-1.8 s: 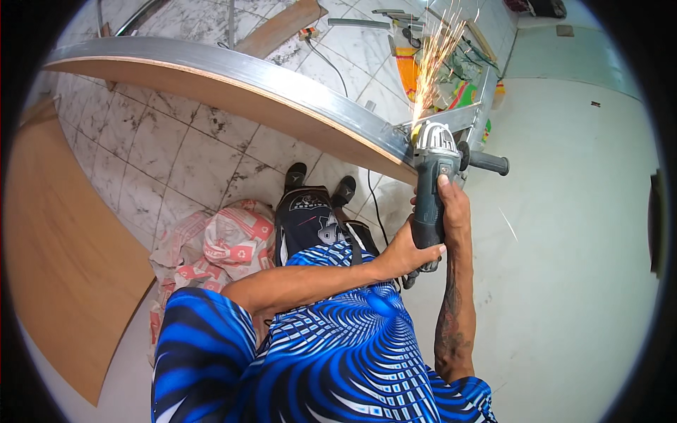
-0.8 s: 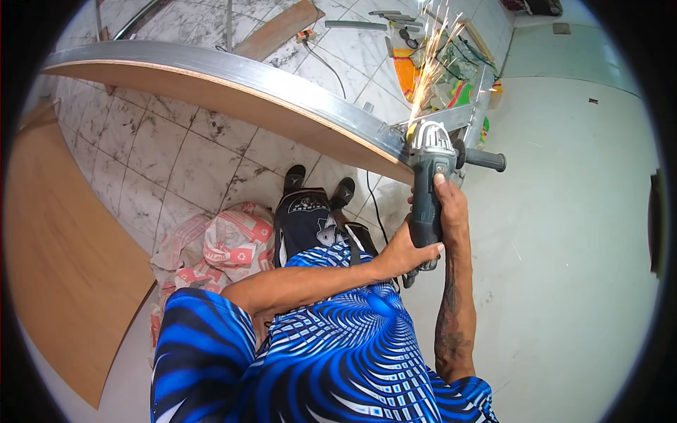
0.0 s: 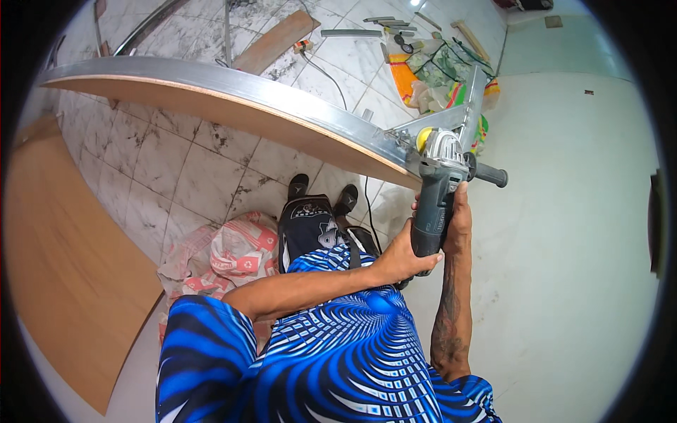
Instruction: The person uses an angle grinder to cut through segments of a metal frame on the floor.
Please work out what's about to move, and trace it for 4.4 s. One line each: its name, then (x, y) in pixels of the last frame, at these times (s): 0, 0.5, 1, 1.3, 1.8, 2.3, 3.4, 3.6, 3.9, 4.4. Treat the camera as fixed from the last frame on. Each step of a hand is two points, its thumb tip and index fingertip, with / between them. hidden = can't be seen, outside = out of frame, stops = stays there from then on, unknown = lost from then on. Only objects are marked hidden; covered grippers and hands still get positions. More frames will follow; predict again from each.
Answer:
grey angle grinder with side handle: (437, 188) (458, 198) (476, 229) (467, 236) (465, 235) (464, 233) (458, 233) stops
left hand: (438, 258)/(431, 223) (446, 271)/(440, 229) (356, 132)/(351, 126) (365, 142)/(379, 121) (366, 154)/(384, 134) (371, 132)/(365, 106) (376, 128)/(355, 101) (368, 126)/(350, 99) (368, 128)/(349, 102) (361, 124)/(342, 103)
right hand: (462, 182)/(427, 186) (467, 205)/(447, 197) (472, 236)/(466, 227) (464, 240)/(459, 233) (462, 240)/(457, 232) (460, 239)/(455, 230) (453, 239)/(450, 231) stops

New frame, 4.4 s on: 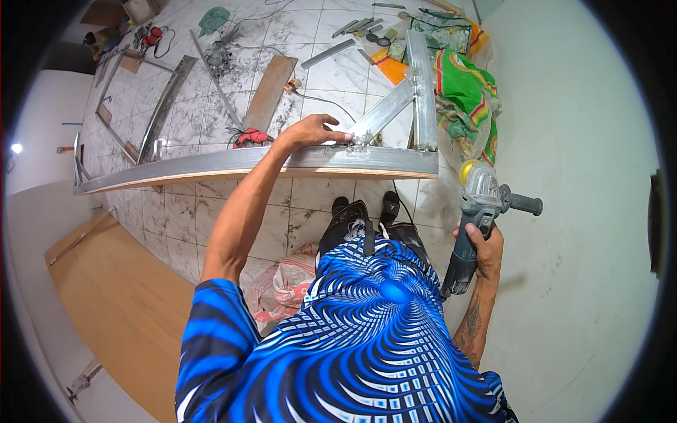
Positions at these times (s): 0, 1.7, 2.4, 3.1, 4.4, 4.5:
grey angle grinder with side handle: (476, 217) (471, 216) (470, 215) (468, 215) (477, 202) (476, 198)
left hand: (348, 138)/(333, 126) (323, 148)/(344, 141) (324, 148)/(341, 143) (336, 147)/(356, 125) (328, 188)/(320, 157) (322, 195)/(306, 170)
right hand: (469, 225)/(468, 217) (463, 225)/(463, 216) (461, 226)/(462, 216) (460, 224)/(461, 215) (478, 218)/(472, 200) (478, 214)/(471, 196)

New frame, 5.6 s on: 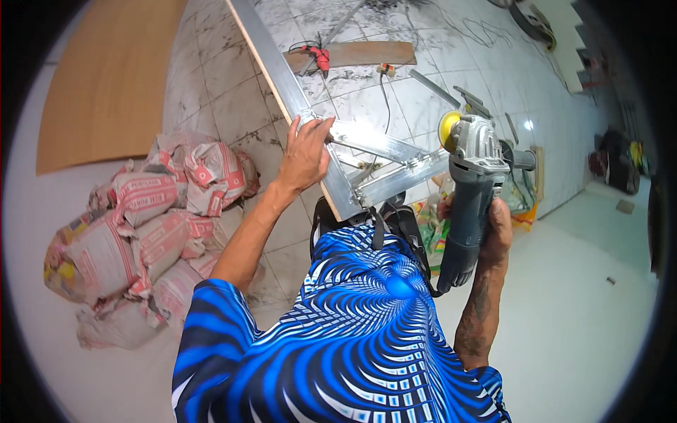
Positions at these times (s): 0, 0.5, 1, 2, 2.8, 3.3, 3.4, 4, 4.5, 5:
grey angle grinder with side handle: (474, 186) (434, 140) (390, 137) stops
left hand: (320, 148)/(331, 117) (417, 167)/(399, 151) (411, 150)/(378, 149) (426, 157)/(373, 146) unknown
right hand: (500, 198)/(458, 189) (442, 133)/(425, 137) (389, 130)/(388, 142) (388, 124)/(387, 132) stops

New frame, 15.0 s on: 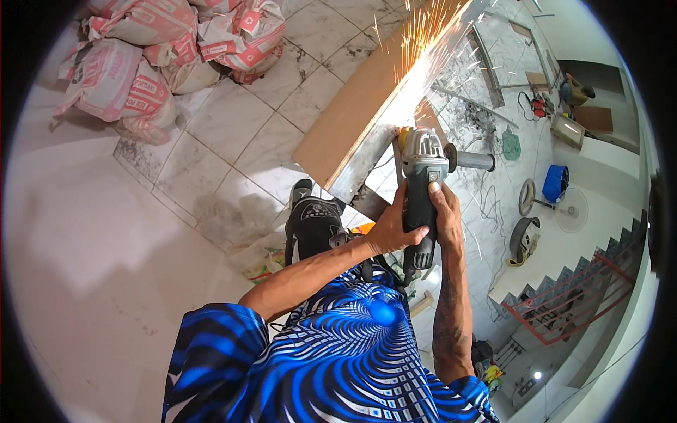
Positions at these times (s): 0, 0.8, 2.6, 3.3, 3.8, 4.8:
right hand: (433, 182)/(419, 183) (431, 183)/(420, 184) (432, 198)/(421, 195) (426, 182)/(418, 185) (426, 181)/(418, 182) (435, 175)/(417, 179)

